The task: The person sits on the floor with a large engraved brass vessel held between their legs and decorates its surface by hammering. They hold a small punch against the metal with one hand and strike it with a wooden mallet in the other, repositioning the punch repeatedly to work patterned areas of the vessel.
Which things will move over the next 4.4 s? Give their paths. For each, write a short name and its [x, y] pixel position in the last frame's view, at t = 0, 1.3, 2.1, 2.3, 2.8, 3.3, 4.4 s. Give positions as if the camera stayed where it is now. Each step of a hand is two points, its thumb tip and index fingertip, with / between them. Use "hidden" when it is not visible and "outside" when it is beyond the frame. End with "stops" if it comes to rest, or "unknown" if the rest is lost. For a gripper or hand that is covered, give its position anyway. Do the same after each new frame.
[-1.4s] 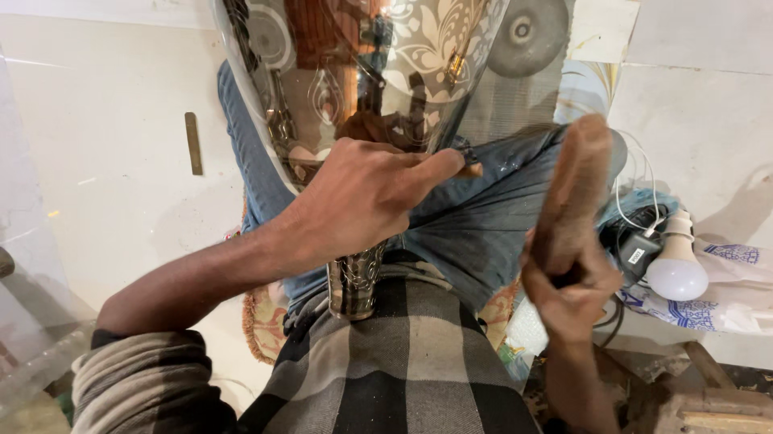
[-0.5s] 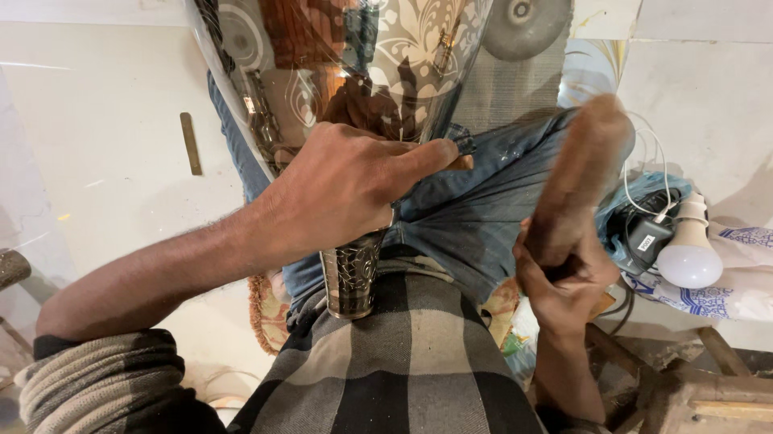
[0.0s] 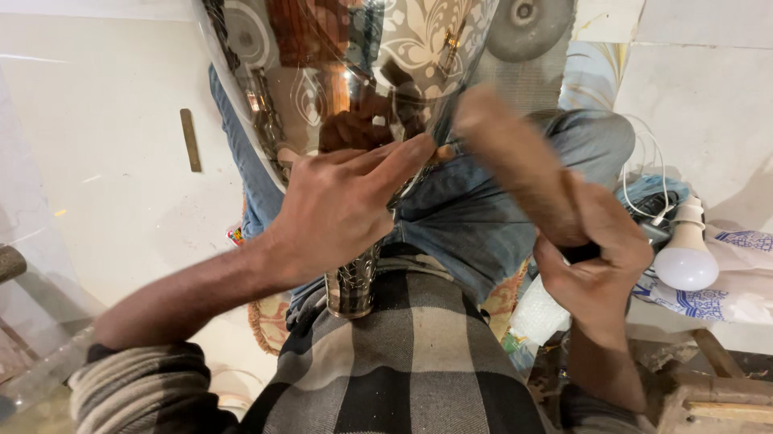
wooden mallet: [525, 172] [523, 200] [577, 209] [528, 192] [521, 128] [592, 194] [578, 229]
small metal punch: [442, 152] [457, 168] [455, 179] [445, 168] [380, 158] [441, 165] [449, 184]
left hand: [383, 174]/[422, 141] [408, 172]/[448, 162] [401, 177]/[440, 166] [391, 180]/[433, 154] [361, 196]/[362, 142] [389, 174]/[423, 154] [388, 174]/[444, 169]
right hand: [552, 238]/[577, 183] [509, 257]/[544, 207] [514, 250]/[530, 242] [528, 254]/[551, 210] [563, 205]/[577, 96] [539, 245]/[577, 198] [504, 262]/[533, 235]

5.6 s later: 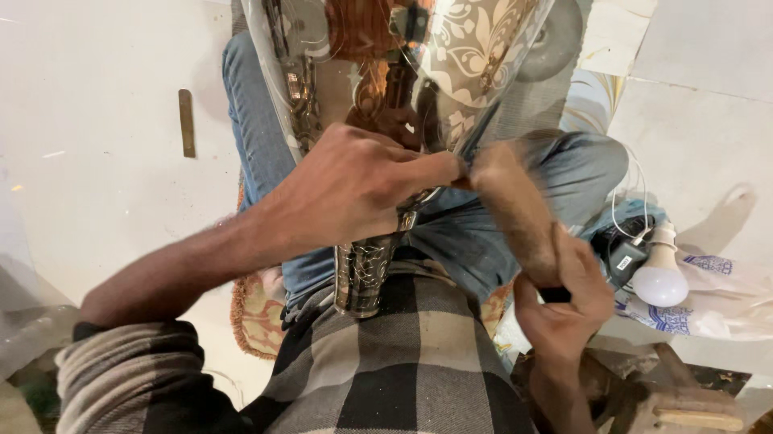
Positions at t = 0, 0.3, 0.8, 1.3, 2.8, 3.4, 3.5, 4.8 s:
wooden mallet: [522, 217] [507, 239] [532, 251] [528, 192] [562, 260] [636, 218] [554, 190] [526, 229]
small metal punch: [460, 183] [457, 195] [465, 200] [453, 166] [466, 201] [470, 182] [463, 169] [471, 195]
left hand: [407, 172]/[458, 168] [414, 165]/[469, 177] [421, 169]/[476, 183] [389, 169]/[444, 148] [421, 164]/[481, 182] [394, 163]/[456, 162] [386, 169]/[449, 157] [420, 158]/[490, 171]
right hand: [528, 263]/[567, 226] [478, 281]/[508, 252] [492, 275]/[523, 256] [556, 247]/[584, 205] [496, 270]/[517, 261] [535, 252]/[563, 230] [560, 254]/[602, 200] [493, 271]/[535, 236]

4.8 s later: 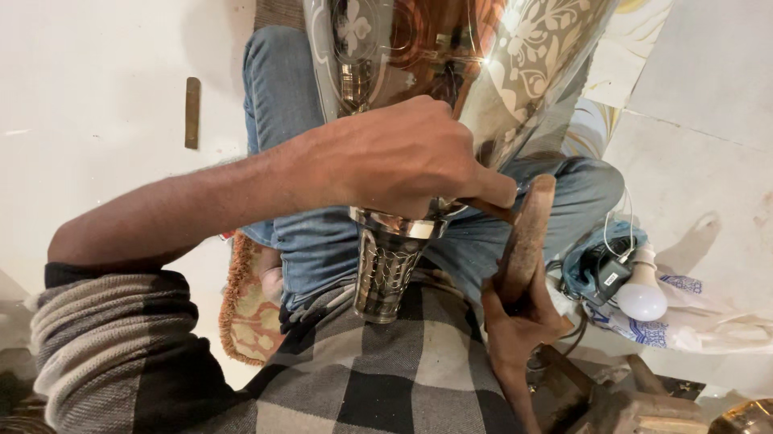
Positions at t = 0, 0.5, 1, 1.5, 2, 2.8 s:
wooden mallet: [524, 244] [555, 280] [660, 207] [528, 141] [681, 101] [531, 248]
small metal punch: [492, 210] [489, 217] [488, 185] [403, 166] [443, 151] [496, 203]
left hand: [444, 170]/[510, 187] [448, 180]/[505, 199] [413, 172]/[481, 168] [392, 179]/[404, 139] [406, 169]/[437, 135] [449, 168]/[515, 187]
right hand: [491, 282]/[533, 251] [513, 279]/[535, 277] [579, 267]/[630, 221] [673, 200]/[605, 103] [650, 208]/[676, 161] [489, 284]/[526, 254]

